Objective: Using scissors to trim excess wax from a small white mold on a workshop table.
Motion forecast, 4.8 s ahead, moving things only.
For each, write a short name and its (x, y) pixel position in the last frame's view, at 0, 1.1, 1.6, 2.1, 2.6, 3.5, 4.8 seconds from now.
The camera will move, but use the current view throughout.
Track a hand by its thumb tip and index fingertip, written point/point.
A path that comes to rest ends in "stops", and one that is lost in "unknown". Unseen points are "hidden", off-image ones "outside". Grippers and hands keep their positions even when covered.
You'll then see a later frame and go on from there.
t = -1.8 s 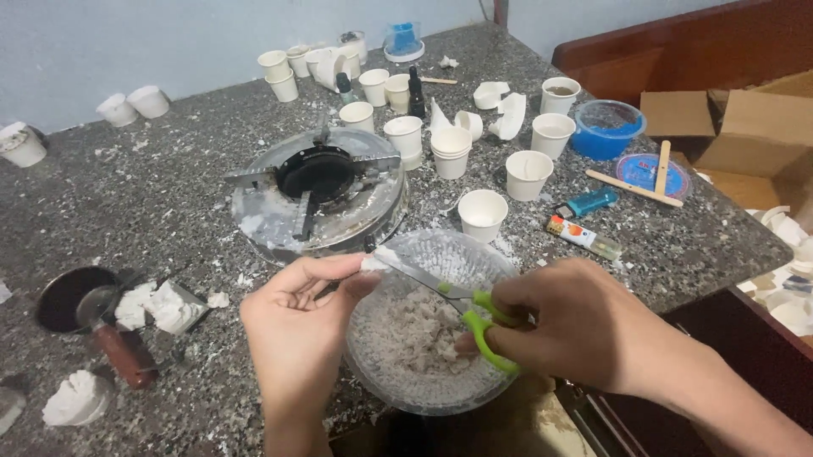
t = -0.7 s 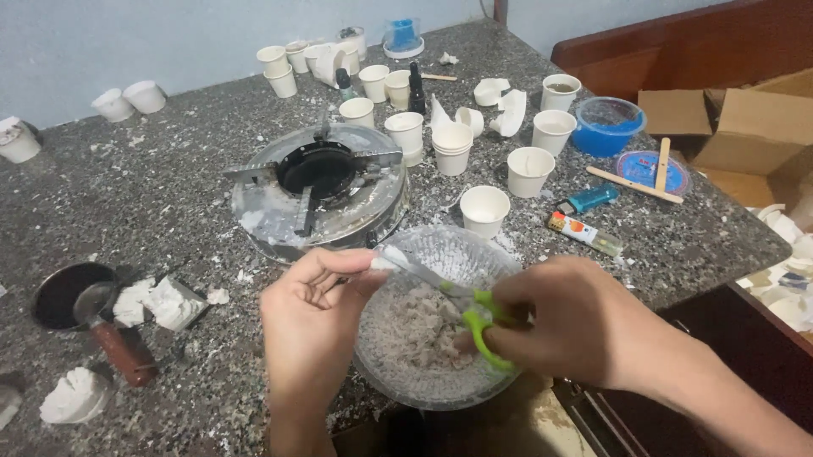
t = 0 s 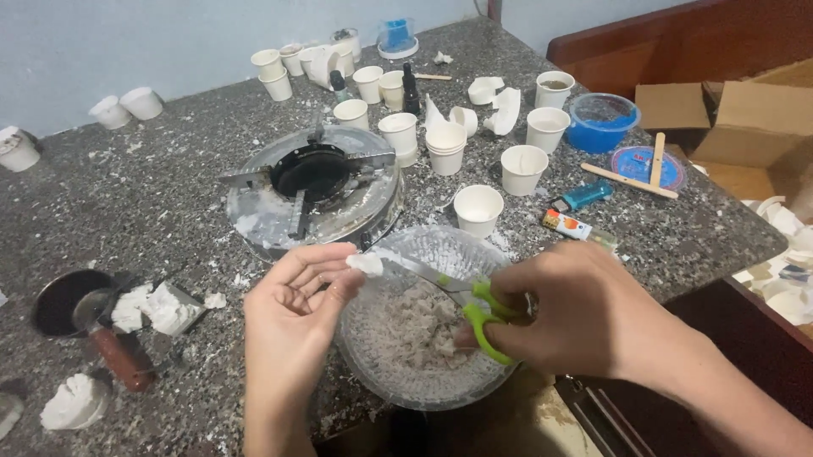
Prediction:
green-handled scissors: (457, 288) (457, 283) (452, 294) (453, 291) (460, 280) (490, 278) (452, 276)
left hand: (362, 274)/(357, 252) (360, 273)/(352, 258) (364, 270)/(359, 258) (376, 270)/(367, 259) (373, 269)/(366, 246) (349, 271)/(351, 251) (374, 270)/(381, 245)
right hand: (475, 331)/(537, 337) (482, 302)/(532, 338) (445, 348)/(516, 341) (467, 325)/(520, 344) (493, 299)/(540, 326) (540, 308)/(564, 321) (479, 320)/(518, 297)

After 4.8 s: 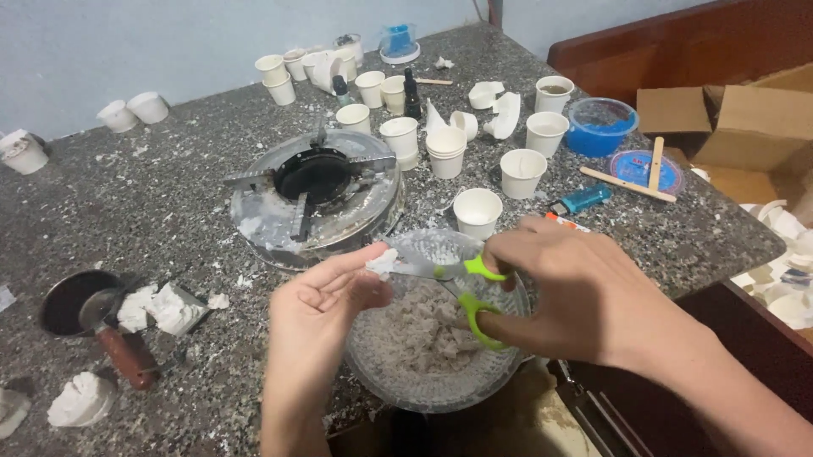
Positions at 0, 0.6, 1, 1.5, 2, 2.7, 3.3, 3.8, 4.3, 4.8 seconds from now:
green-handled scissors: (452, 277) (453, 276) (449, 278) (461, 279) (452, 280) (465, 287) (478, 275) (460, 286) (464, 274) (453, 285)
small white wax piece: (381, 263) (386, 258) (362, 258) (360, 261) (368, 259) (395, 261) (371, 259) (377, 263) (384, 261) (370, 261)
left hand: (376, 270)/(382, 246) (375, 267)/(386, 248) (351, 260)/(362, 243) (347, 264)/(359, 253) (353, 258)/(371, 253) (381, 266)/(390, 251) (363, 265)/(371, 244) (368, 270)/(373, 251) (377, 266)/(393, 258) (367, 267)/(369, 246)
right hand: (478, 320)/(517, 298) (483, 318)/(522, 299) (486, 308)/(521, 312) (491, 320)/(537, 313) (487, 304)/(532, 314) (495, 326)/(539, 314) (510, 304)/(555, 318) (489, 327)/(543, 316) (504, 302)/(552, 306) (480, 327)/(523, 317)

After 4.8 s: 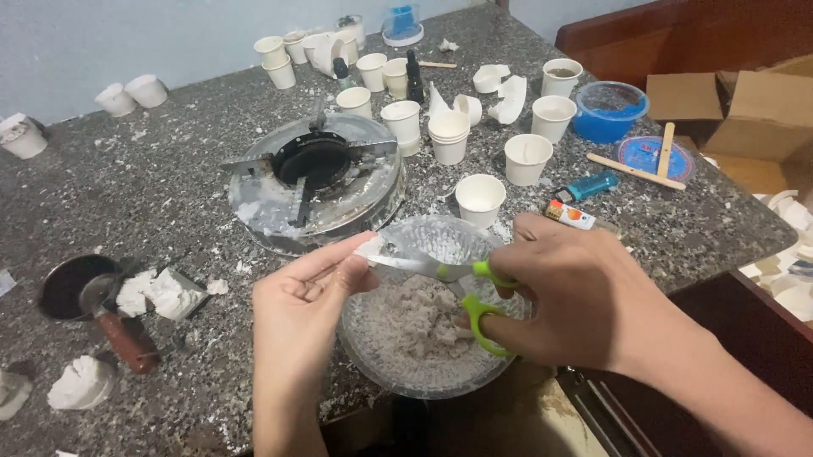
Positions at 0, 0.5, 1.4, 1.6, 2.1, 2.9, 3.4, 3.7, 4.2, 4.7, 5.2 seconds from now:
green-handled scissors: (455, 274) (455, 265) (449, 277) (461, 260) (455, 274) (463, 267) (481, 261) (484, 239) (478, 234) (455, 241) (462, 244)
small white wax piece: (370, 249) (377, 255) (387, 262) (378, 254) (380, 255) (376, 243) (383, 249) (348, 238) (347, 229) (355, 236) (370, 240)
left hand: (367, 254)/(369, 233) (367, 260)/(380, 241) (382, 266)/(395, 250) (373, 264)/(383, 238) (369, 261)/(382, 239) (375, 260)/(380, 228) (379, 256)/(389, 230) (342, 251)/(353, 219) (340, 240)/(349, 210) (346, 245)/(356, 218) (367, 250)/(375, 218)
right hand: (481, 316)/(526, 307) (492, 291)/(548, 309) (481, 299)/(537, 321) (502, 296)/(549, 303) (469, 309)/(525, 309) (481, 302)/(528, 309) (501, 300)/(543, 304) (513, 269)/(536, 270) (513, 269)/(517, 248) (492, 272)/(460, 225) (486, 294)/(468, 239)

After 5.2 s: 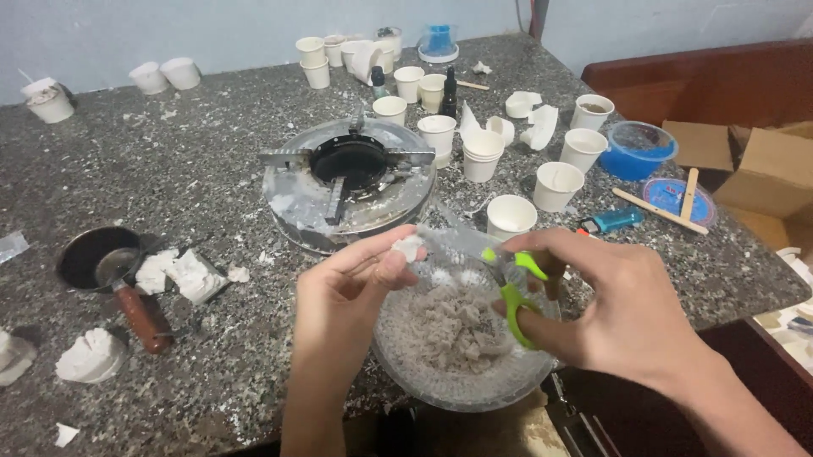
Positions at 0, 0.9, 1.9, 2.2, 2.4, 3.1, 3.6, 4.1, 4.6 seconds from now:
green-handled scissors: (498, 261) (507, 265) (501, 270) (492, 276) (497, 275) (502, 283) (509, 275) (507, 287) (506, 291)
small white wax piece: (408, 246) (410, 243) (419, 249) (411, 253) (403, 249) (418, 256) (438, 260) (431, 255) (428, 265)
left hand: (406, 256)/(413, 226) (405, 249)/(411, 226) (412, 259)/(421, 234) (402, 261)/(412, 234) (394, 255)/(407, 233) (405, 254)/(428, 244) (438, 272)/(450, 253) (413, 255)/(434, 247) (414, 261)/(428, 255)
right hand: (517, 314)/(505, 257) (537, 316)/(502, 255) (523, 311)/(499, 251) (526, 310)/(492, 266) (537, 302)/(500, 263) (530, 327)/(495, 277) (533, 310)/(511, 265) (536, 324)/(501, 288) (547, 316)/(506, 286)

